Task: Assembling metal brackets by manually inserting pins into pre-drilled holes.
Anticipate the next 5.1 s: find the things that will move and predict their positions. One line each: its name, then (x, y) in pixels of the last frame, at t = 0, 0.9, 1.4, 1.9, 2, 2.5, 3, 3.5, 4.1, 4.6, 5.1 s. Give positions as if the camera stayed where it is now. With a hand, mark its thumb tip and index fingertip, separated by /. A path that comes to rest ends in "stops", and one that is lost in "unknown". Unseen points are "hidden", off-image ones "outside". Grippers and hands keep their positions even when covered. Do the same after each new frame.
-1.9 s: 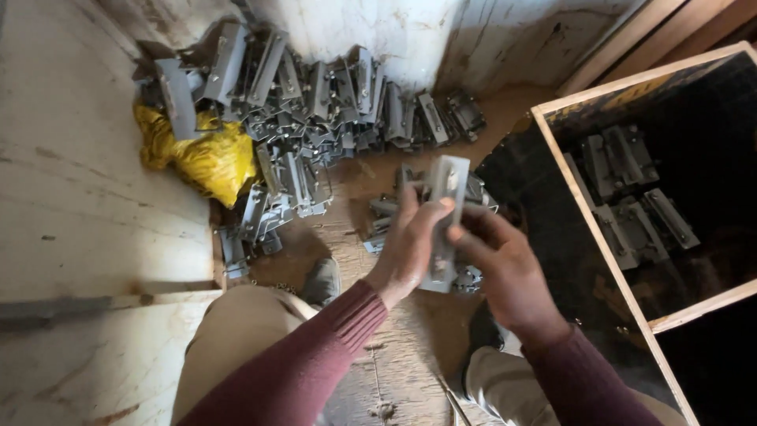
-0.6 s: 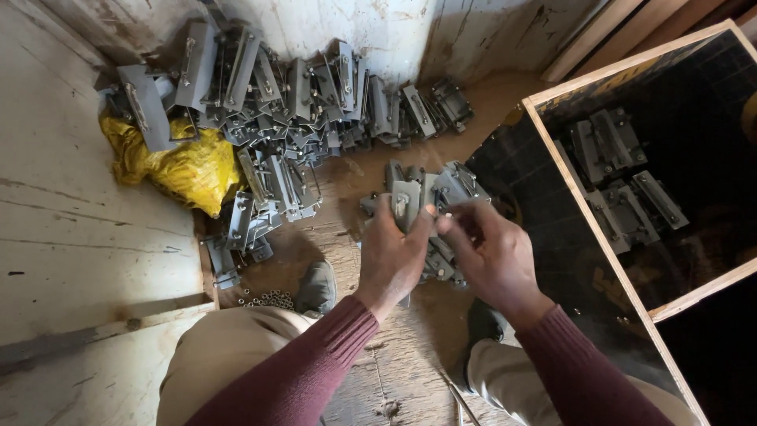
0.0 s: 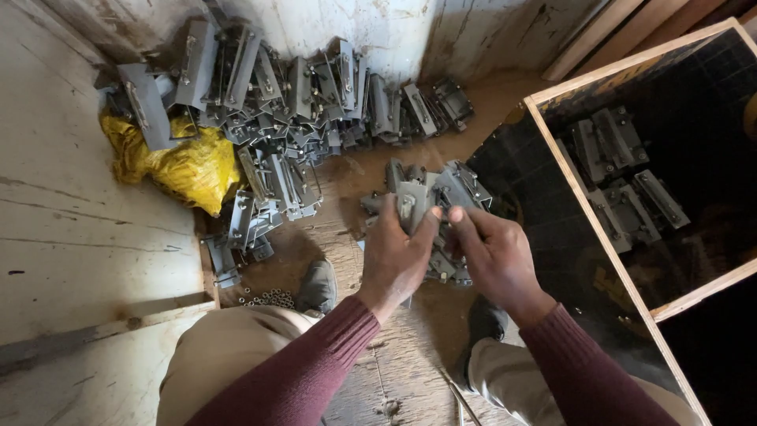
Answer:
grey metal bracket with bolts: (410, 231) (416, 231) (392, 236) (391, 236) (392, 236) (391, 235) (394, 235) (417, 245) (422, 255) (424, 255) (417, 251)
left hand: (438, 217)/(428, 221) (444, 217)/(429, 217) (414, 199)/(403, 207) (415, 198)/(405, 205) (409, 199)/(400, 210) (407, 198)/(403, 204) (413, 194)/(410, 209) (422, 200)/(432, 218) (446, 205)/(453, 244) (445, 205)/(455, 241) (404, 180)/(422, 208)
right hand: (448, 214)/(444, 234) (459, 209)/(446, 248) (431, 257)/(444, 262) (427, 257)/(446, 267) (423, 267)/(435, 257) (427, 258)/(448, 267) (427, 263)/(444, 260) (450, 219)/(456, 210) (461, 210)/(448, 228) (434, 223)/(436, 216) (436, 240)/(439, 240)

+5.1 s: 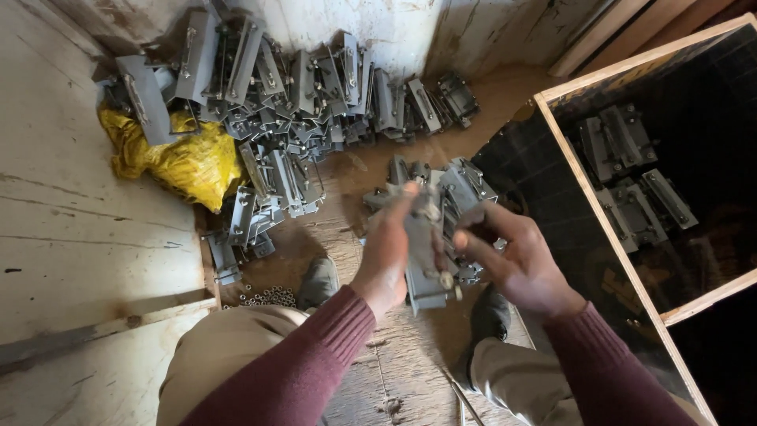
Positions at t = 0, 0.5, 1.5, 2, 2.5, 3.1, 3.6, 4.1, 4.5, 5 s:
grey metal bracket with bolts: (423, 251) (403, 237) (399, 232) (401, 233) (402, 232) (403, 232) (413, 232) (418, 243) (424, 255) (472, 200)
left hand: (411, 178)/(428, 206) (375, 173)/(402, 206) (369, 172)/(399, 200) (370, 170)/(399, 197) (368, 168)/(394, 194) (394, 176)/(400, 201) (434, 200)/(420, 226) (422, 191)/(425, 216) (415, 179)/(408, 191) (316, 159)/(348, 171)
right hand: (443, 239)/(446, 240) (442, 247)/(458, 267) (435, 273)/(438, 255) (438, 262)/(445, 261) (432, 265)/(442, 246) (425, 263)/(441, 240) (450, 227)/(452, 249) (465, 209)/(437, 255) (456, 214)/(429, 230) (487, 194)/(478, 175)

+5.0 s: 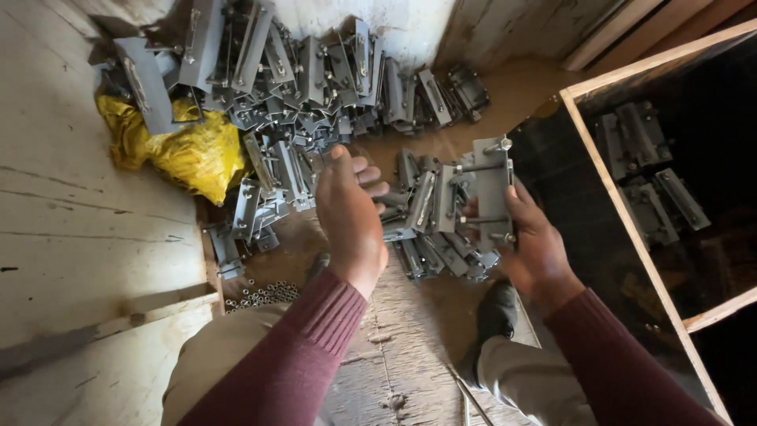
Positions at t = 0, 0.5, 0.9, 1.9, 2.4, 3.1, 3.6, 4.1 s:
grey metal bracket with bolts: (491, 195) (410, 244) hidden hidden hidden hidden hidden hidden
grey metal bracket with bolts: (246, 206) (246, 206) (246, 206) (246, 206) (244, 207) (267, 216) (394, 165) (476, 227)
left hand: (334, 149)/(365, 162) (315, 148)/(352, 159) (347, 154)/(384, 173) unknown
right hand: (508, 189)/(497, 169) (415, 257)/(413, 243) (400, 275)/(397, 268) (302, 254)/(305, 239) (248, 224)/(256, 235) (290, 225)/(291, 225) (410, 199)/(405, 213) (455, 258)/(459, 249)

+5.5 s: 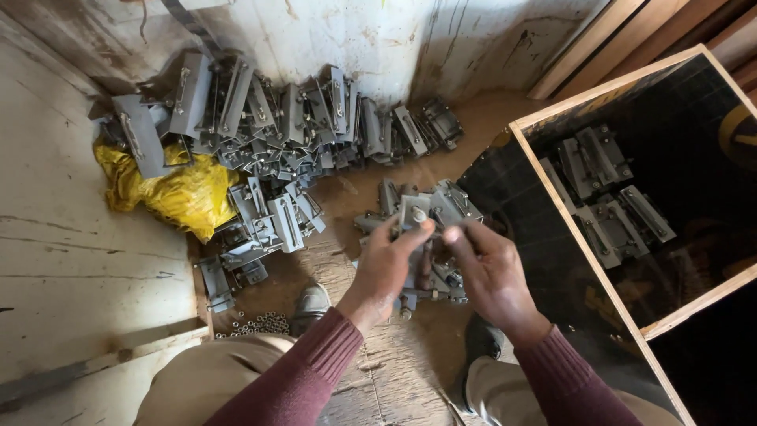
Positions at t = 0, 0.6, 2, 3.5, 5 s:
grey metal bracket with bolts: (413, 248) (411, 249) (419, 254) (372, 247) (381, 244)
left hand: (432, 215)/(412, 219) (432, 222)/(433, 244) (433, 269)/(418, 246) (373, 211)/(382, 225) (386, 209)/(390, 225)
right hand: (439, 235)/(431, 240) (447, 231)/(447, 230) (448, 234)/(442, 248) (400, 291)/(396, 265) (410, 259)/(409, 252)

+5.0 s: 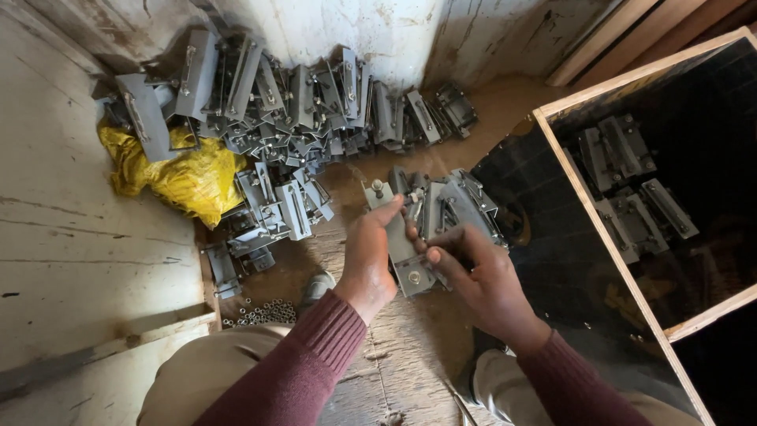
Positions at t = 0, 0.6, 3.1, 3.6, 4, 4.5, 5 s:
grey metal bracket with bolts: (292, 209) (292, 209) (301, 212) (290, 210) (318, 190) (412, 190) (445, 205)
left hand: (401, 199)/(404, 215) (418, 193)/(423, 203) unknown
right hand: (425, 252)/(424, 245) (460, 221)/(439, 224) (292, 234)/(316, 224) (270, 220)/(291, 220) (313, 218)/(307, 204) (380, 222)/(398, 221) (461, 202)/(431, 217)

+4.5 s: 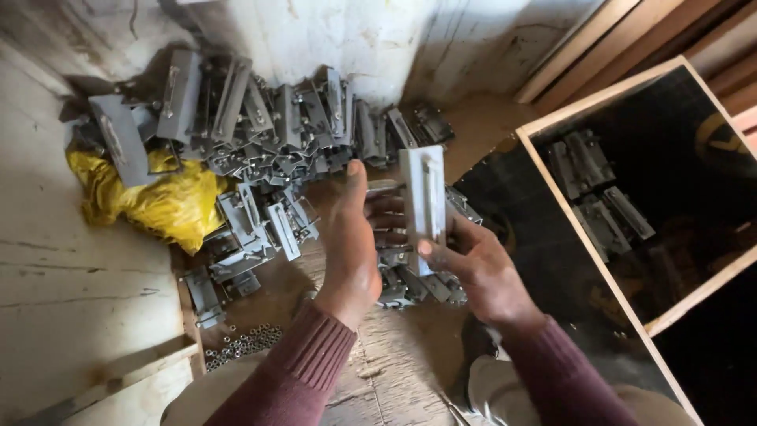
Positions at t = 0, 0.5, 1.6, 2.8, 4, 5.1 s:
grey metal bracket with bolts: (423, 208) (454, 220) (424, 255) (416, 251) (421, 253) (424, 252)
left hand: (356, 170)/(371, 191) (410, 185)/(435, 183) (459, 212)/(430, 219) (458, 193)/(416, 196) (470, 233)/(445, 217) (451, 252)/(424, 219)
right hand: (399, 241)/(415, 239) (470, 218)/(440, 233) (420, 279)/(421, 267) (487, 231)/(447, 204) (507, 201)/(441, 183) (447, 207)/(448, 208)

